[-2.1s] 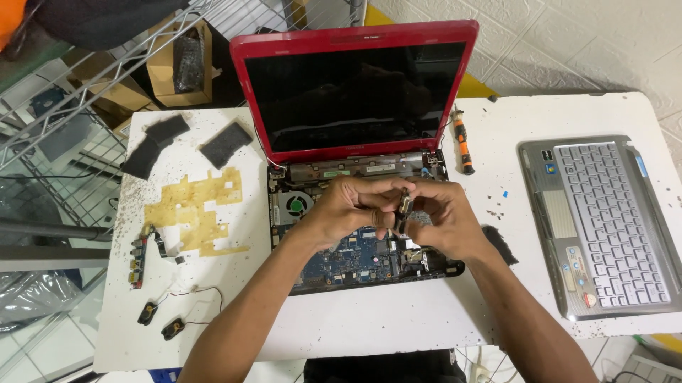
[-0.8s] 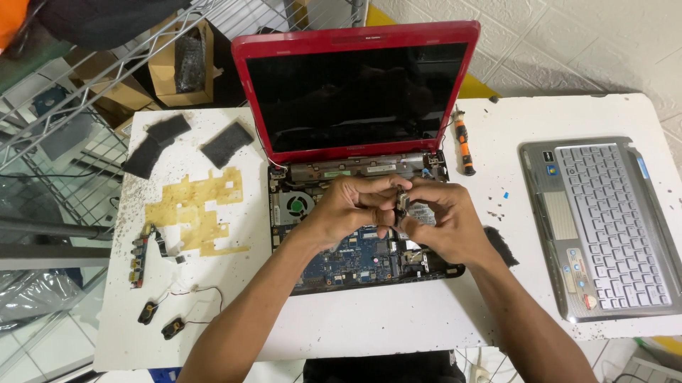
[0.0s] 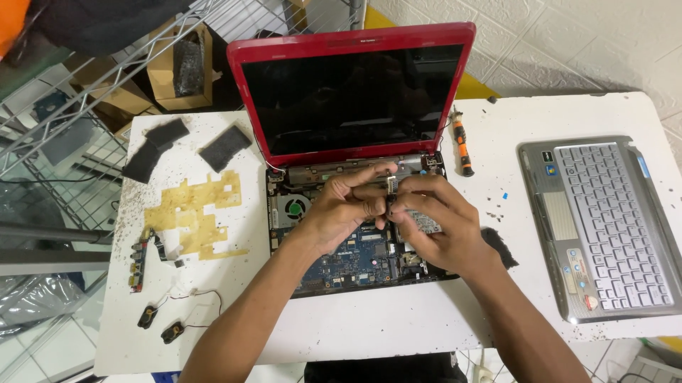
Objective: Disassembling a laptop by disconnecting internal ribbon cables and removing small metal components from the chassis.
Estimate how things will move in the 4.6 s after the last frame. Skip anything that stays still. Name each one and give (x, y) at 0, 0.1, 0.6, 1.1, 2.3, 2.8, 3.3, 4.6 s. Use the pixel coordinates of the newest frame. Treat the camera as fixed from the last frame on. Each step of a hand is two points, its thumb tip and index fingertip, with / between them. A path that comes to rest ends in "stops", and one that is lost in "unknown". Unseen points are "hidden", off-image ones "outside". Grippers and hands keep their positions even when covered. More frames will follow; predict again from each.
small circuit board with metal ports: (391, 194) (395, 197) (405, 209) (400, 205) (403, 210) (401, 207) (404, 208) (378, 189)
left hand: (386, 206)/(392, 163) (388, 210)/(397, 167) (399, 219)/(406, 174) (392, 216)/(401, 173) (396, 220)/(406, 178) (394, 218)/(405, 176) (395, 220)/(406, 176) (377, 205)/(383, 163)
right hand: (398, 209)/(392, 208) (403, 211)/(399, 208) (398, 229)/(411, 193) (401, 227)/(405, 188) (394, 233)/(398, 198) (402, 235)/(402, 197) (402, 229)/(406, 189) (386, 203)/(382, 193)

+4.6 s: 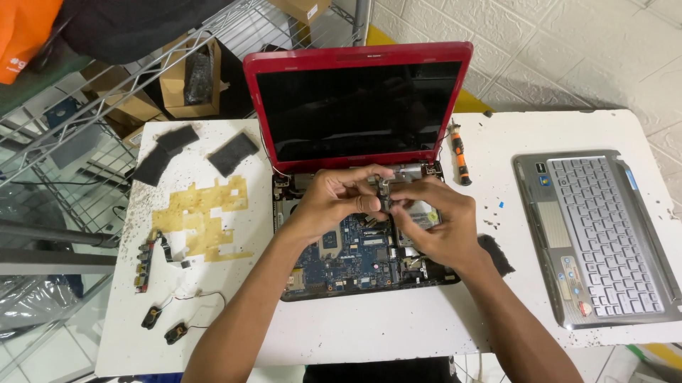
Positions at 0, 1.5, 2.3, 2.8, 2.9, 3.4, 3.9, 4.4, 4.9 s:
small circuit board with metal ports: (384, 194) (378, 187) (375, 200) (380, 200) (379, 201) (382, 207) (384, 195) (389, 192) (390, 197)
small black pad: hidden (413, 196) (432, 211) (414, 201) (415, 198) (416, 203) (410, 212) (409, 211) (417, 213)
left hand: (383, 209)/(389, 169) (371, 198)/(386, 167) (371, 208)/(391, 180) (371, 211)/(390, 188) (373, 211)/(390, 190) (375, 212)/(391, 195) (379, 205)/(387, 199) (383, 201)/(395, 188) (386, 206)/(391, 191)
right hand: (392, 207)/(387, 198) (436, 204)/(434, 204) (442, 195)/(449, 198) (419, 209)/(427, 196) (416, 205)/(422, 191) (419, 204)/(412, 197) (404, 211)/(406, 201) (407, 209)/(407, 201) (398, 203)/(407, 200)

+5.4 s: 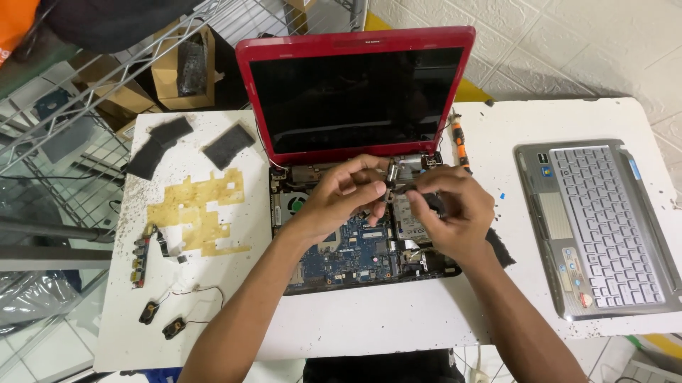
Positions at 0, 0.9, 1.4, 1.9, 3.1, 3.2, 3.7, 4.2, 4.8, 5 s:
small black pad: (424, 198) (422, 201) (418, 192) (415, 193) (417, 189) (418, 189) (414, 187) (403, 184) (418, 187) (424, 190)
right hand: (410, 192)/(415, 186) (406, 195)/(400, 194) (394, 191)/(394, 185) (395, 191)/(395, 184) (400, 189)/(398, 182) (401, 192)/(399, 180) (399, 193)/(399, 183) (415, 186)/(413, 177) (401, 185)/(400, 178) (403, 184)/(404, 179)

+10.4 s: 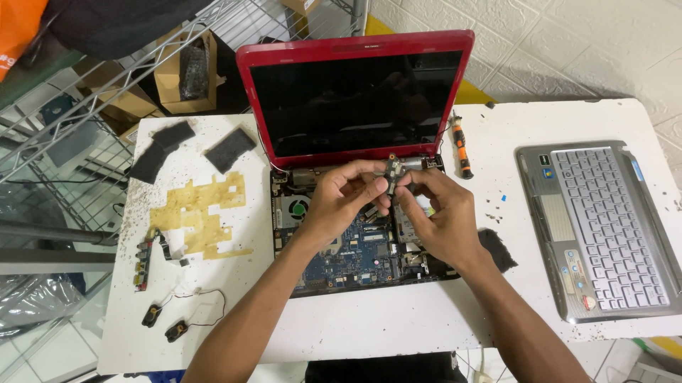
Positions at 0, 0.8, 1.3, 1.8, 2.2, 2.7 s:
left hand: (386, 185)/(391, 169) (385, 181)/(389, 171) (384, 184)/(392, 173) (391, 197)/(397, 190) (388, 188)/(394, 182) (386, 188)/(391, 183)
right hand: (399, 189)/(398, 186) (395, 192)/(400, 182) (402, 193)/(398, 184) (400, 202)/(406, 192) (407, 191)/(407, 187) (402, 197)/(400, 191)

